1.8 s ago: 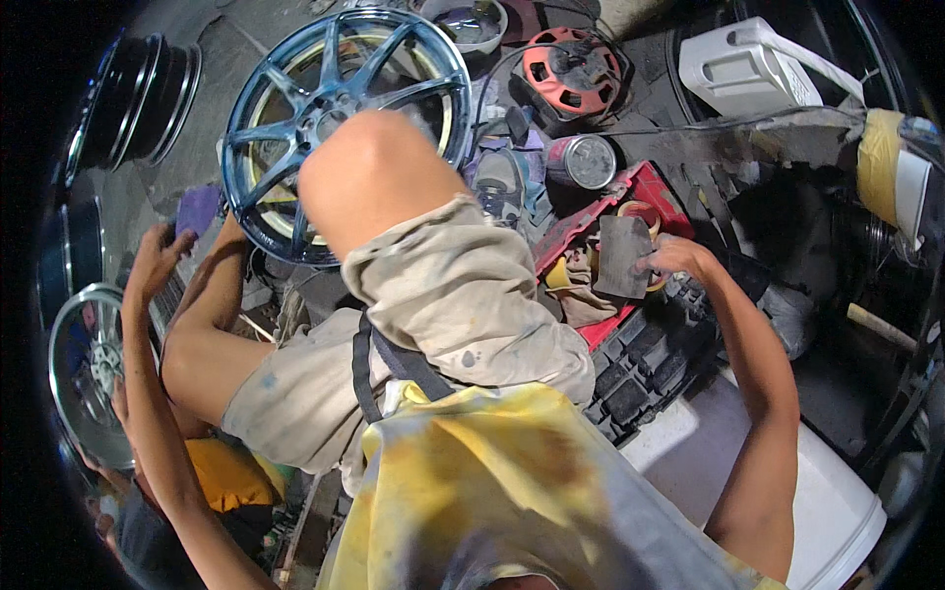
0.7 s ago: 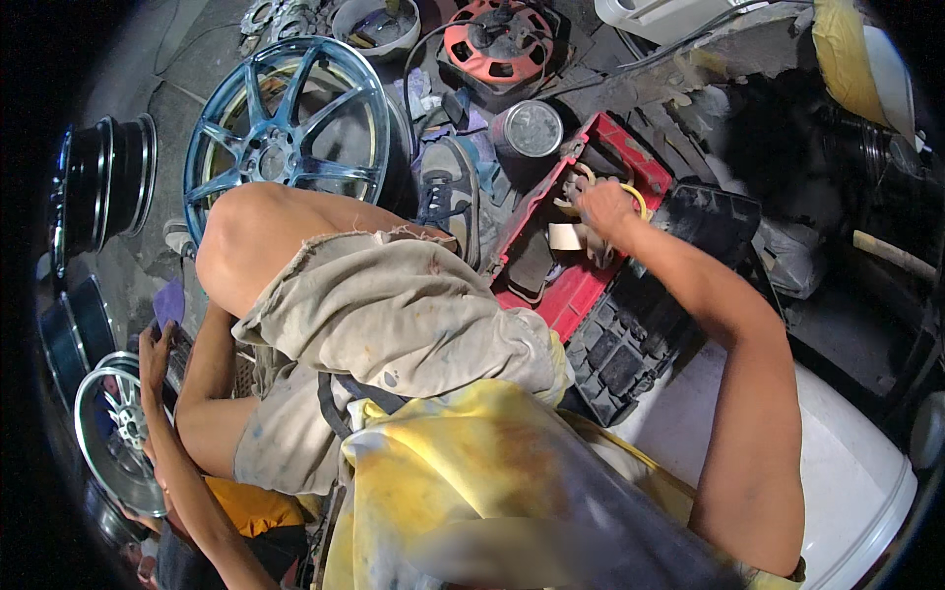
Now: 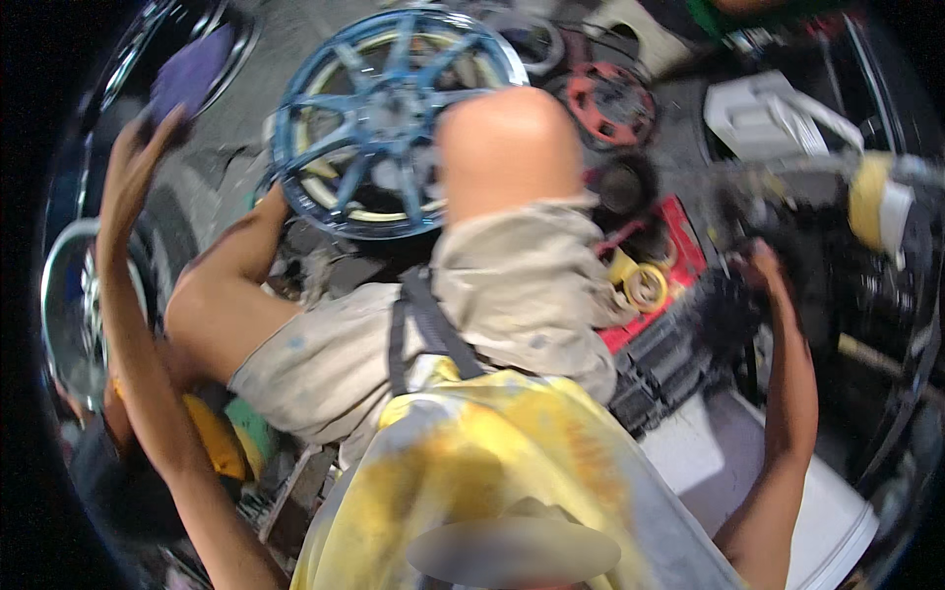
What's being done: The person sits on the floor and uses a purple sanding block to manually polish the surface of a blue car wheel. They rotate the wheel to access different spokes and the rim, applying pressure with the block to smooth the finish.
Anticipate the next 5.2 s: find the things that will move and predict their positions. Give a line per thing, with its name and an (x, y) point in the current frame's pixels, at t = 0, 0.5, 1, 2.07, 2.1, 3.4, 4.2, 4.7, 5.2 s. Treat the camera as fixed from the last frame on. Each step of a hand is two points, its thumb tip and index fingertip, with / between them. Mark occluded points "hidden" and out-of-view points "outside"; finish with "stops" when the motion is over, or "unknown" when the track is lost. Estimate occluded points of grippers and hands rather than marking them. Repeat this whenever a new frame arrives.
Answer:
purple sanding disc: (192, 71) (217, 77) hidden (378, 96) (374, 101) (372, 16) (544, 175) (464, 119) (311, 50)
left hand: (175, 115)/(177, 114) (215, 112)/(211, 106) (145, 90)/(158, 70) (342, 124)/(335, 140) (342, 118)/(338, 133) outside (794, 240)/(650, 192) (477, 38)/(468, 47) outside
right hand: (731, 258)/(741, 256) (675, 103)/(680, 94) (701, 98)/(705, 86) (411, 83)/(420, 84) (408, 84)/(417, 86) outside (698, 138)/(680, 62) (514, 71)/(511, 63) outside

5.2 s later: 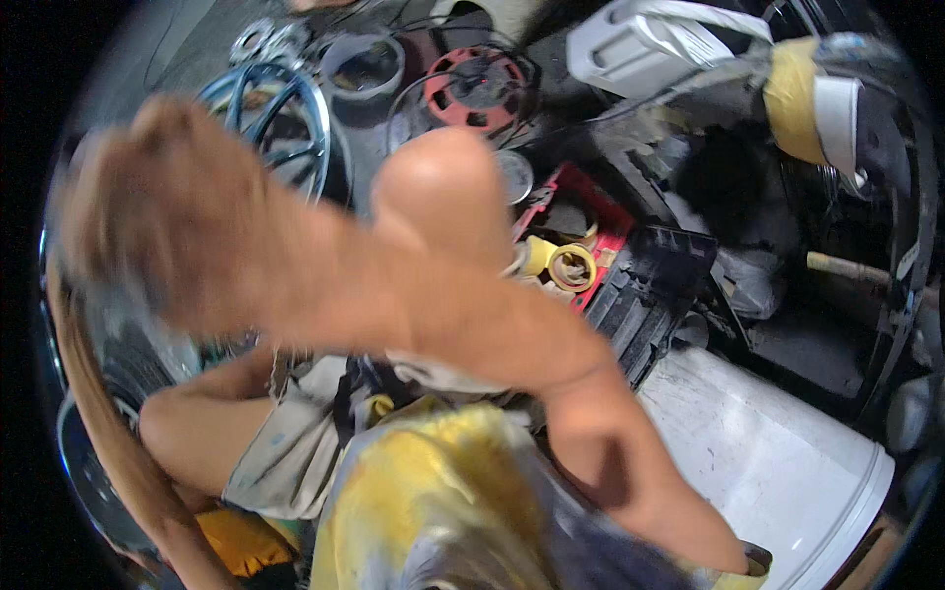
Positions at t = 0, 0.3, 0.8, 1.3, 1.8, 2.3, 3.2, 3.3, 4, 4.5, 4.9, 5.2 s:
purple sanding disc: (120, 252) (105, 235) (124, 200) (91, 257) (154, 316) (166, 327) (164, 327) (165, 324) (169, 276) (163, 285) (167, 292) (167, 302)
yellow masking tape roll: (571, 267) (571, 267) (571, 267) (571, 267) (571, 267) (571, 267) (571, 267) (571, 267) (571, 267) (560, 289) (559, 308) (533, 314)
left hand: (131, 178)/(145, 157) (127, 178)/(134, 160) (124, 201)/(129, 183) (89, 300)/(92, 282) (140, 327)/(135, 330) (151, 339)/(148, 339) (150, 341)/(146, 341) (150, 337)/(143, 337) (144, 289)/(142, 289) (146, 301)/(144, 307) (147, 313)/(147, 317) (147, 323)/(144, 319)
right hand: (123, 232)/(121, 205) (144, 381)/(127, 340) (118, 334)/(104, 274) (152, 204)/(163, 176) (460, 256)/(463, 251) (446, 253)/(450, 248) (427, 213)/(426, 200) (420, 220)/(418, 207) (555, 228)/(564, 208) (557, 261)/(559, 257) (563, 268)/(568, 268) (562, 259)/(570, 256)

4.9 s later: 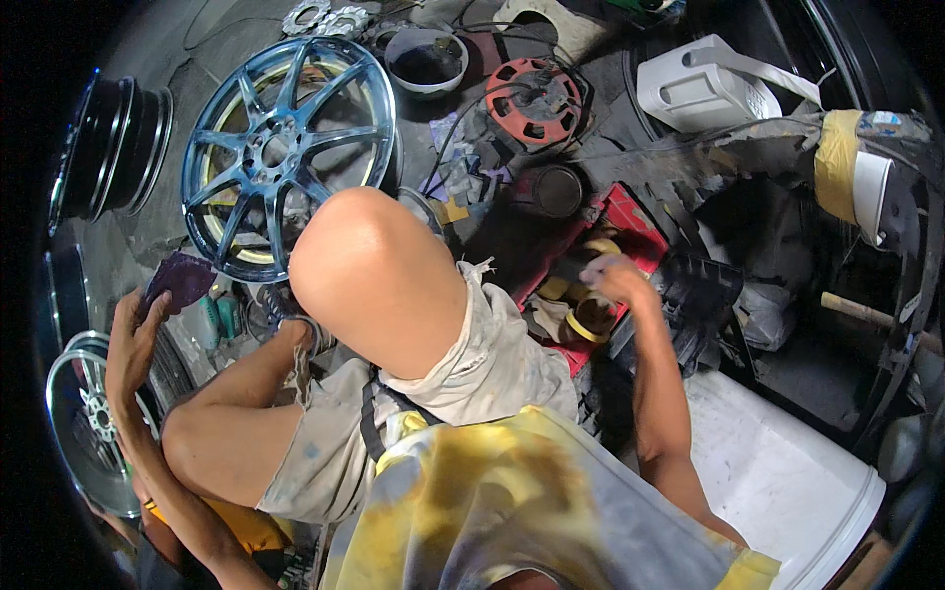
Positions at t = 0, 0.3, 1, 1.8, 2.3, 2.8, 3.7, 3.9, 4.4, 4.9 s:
purple sanding disc: (180, 280) (179, 291) (236, 200) (429, 194) (409, 197) stops
yellow masking tape roll: (591, 317) (568, 322) (568, 322) hidden hidden hidden hidden hidden hidden hidden
left hand: (159, 301)/(157, 306) (158, 312)/(153, 308) (197, 238)/(197, 272) (258, 307)/(243, 293) (318, 399)/(317, 378) (356, 375)/(345, 364) (163, 247)/(160, 245) (283, 331)/(280, 311) (382, 399)/(382, 378) (356, 392)/(354, 366)
right hand: (590, 278)/(593, 278) (591, 270)/(596, 266) (512, 172)/(513, 159) (489, 175)/(492, 157) (453, 193)/(447, 171) (450, 168)/(457, 152) (343, 212)/(345, 210) (349, 234)/(346, 227) (339, 242)/(343, 237) (298, 252)/(311, 251)

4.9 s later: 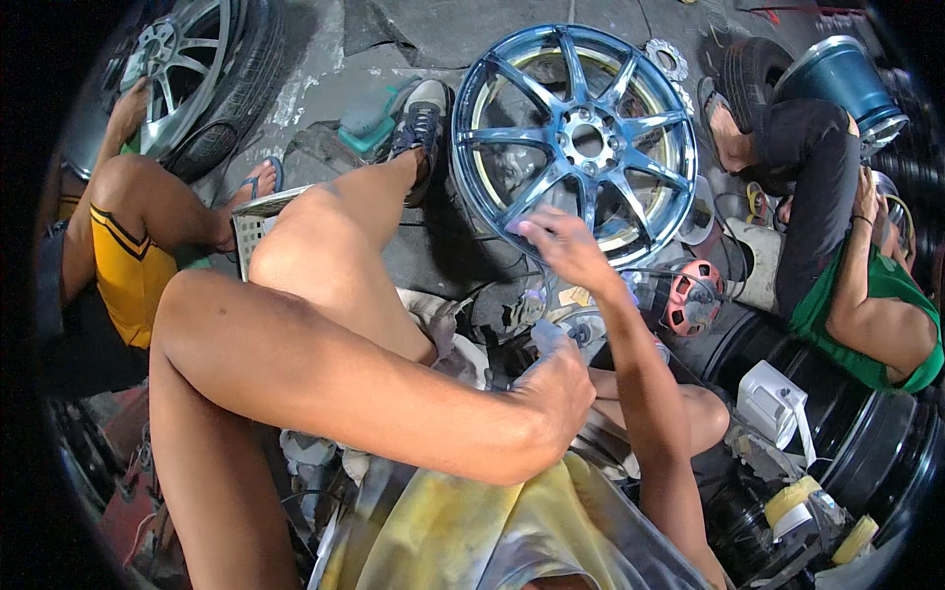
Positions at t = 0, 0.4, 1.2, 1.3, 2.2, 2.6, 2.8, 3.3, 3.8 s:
small lilac sandpaper scrap: (520, 226) (589, 246) (538, 255) (535, 252) (541, 238) (522, 251) (569, 279) (556, 292) hidden
left hand: (535, 411)/(536, 385) (537, 410)/(537, 382) (540, 397)/(540, 377) (539, 392)/(539, 371) (545, 386)/(544, 372) (543, 381)/(542, 364) (534, 380)/(533, 364) (530, 372)/(528, 358) (540, 363)/(537, 346)
right hand: (533, 230)/(533, 235) (594, 247)/(589, 247) (546, 262)/(537, 250) (547, 263)/(537, 248) (545, 242)/(536, 236) (529, 250)/(524, 240) (572, 275)/(566, 270) (533, 306)/(530, 296) (527, 313)/(531, 301)

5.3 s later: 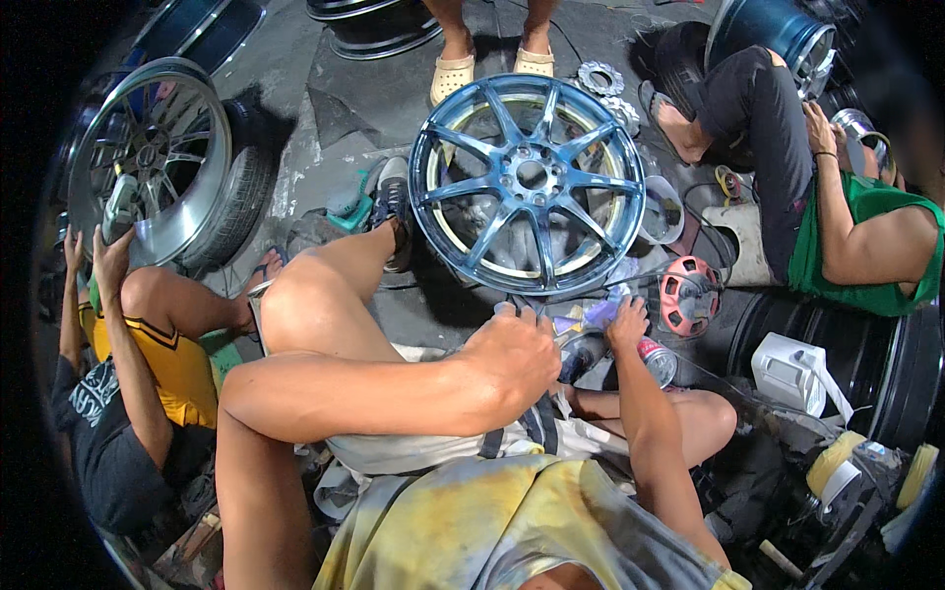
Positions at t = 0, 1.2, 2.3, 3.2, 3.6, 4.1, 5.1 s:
left hand: (519, 371)/(524, 355) (526, 404)/(523, 389) (539, 420)/(536, 404) (537, 381)/(533, 358) (495, 353)/(496, 318) (465, 383)/(467, 359) (437, 451)/(447, 427)
right hand: (606, 322)/(628, 302) (570, 315)/(586, 314) (550, 266)/(553, 242) (542, 268)/(546, 247) (554, 286)/(576, 271) (729, 368)/(731, 357) (672, 435)/(676, 428)

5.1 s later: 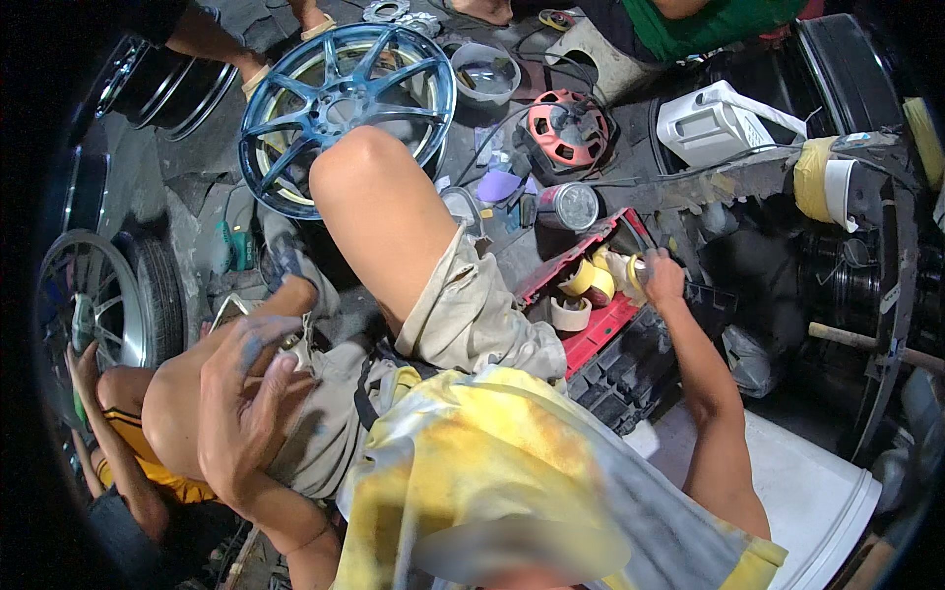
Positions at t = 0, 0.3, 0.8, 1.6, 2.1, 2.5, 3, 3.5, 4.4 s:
left hand: (289, 361)/(289, 332) (285, 325)/(284, 298) (253, 331)/(257, 300) (226, 295)/(220, 258) (218, 144)/(213, 145) (208, 160)/(203, 161) (220, 147)/(219, 147) (226, 161)/(223, 160) (240, 156)/(234, 154)
right hand: (645, 270)/(646, 262) (571, 339)/(570, 331) (616, 324)/(618, 327) (641, 109)/(642, 103) (462, 197)/(482, 192) (467, 201)/(480, 196) (494, 161)/(502, 150) (489, 168)/(512, 157) (456, 207)/(467, 198)

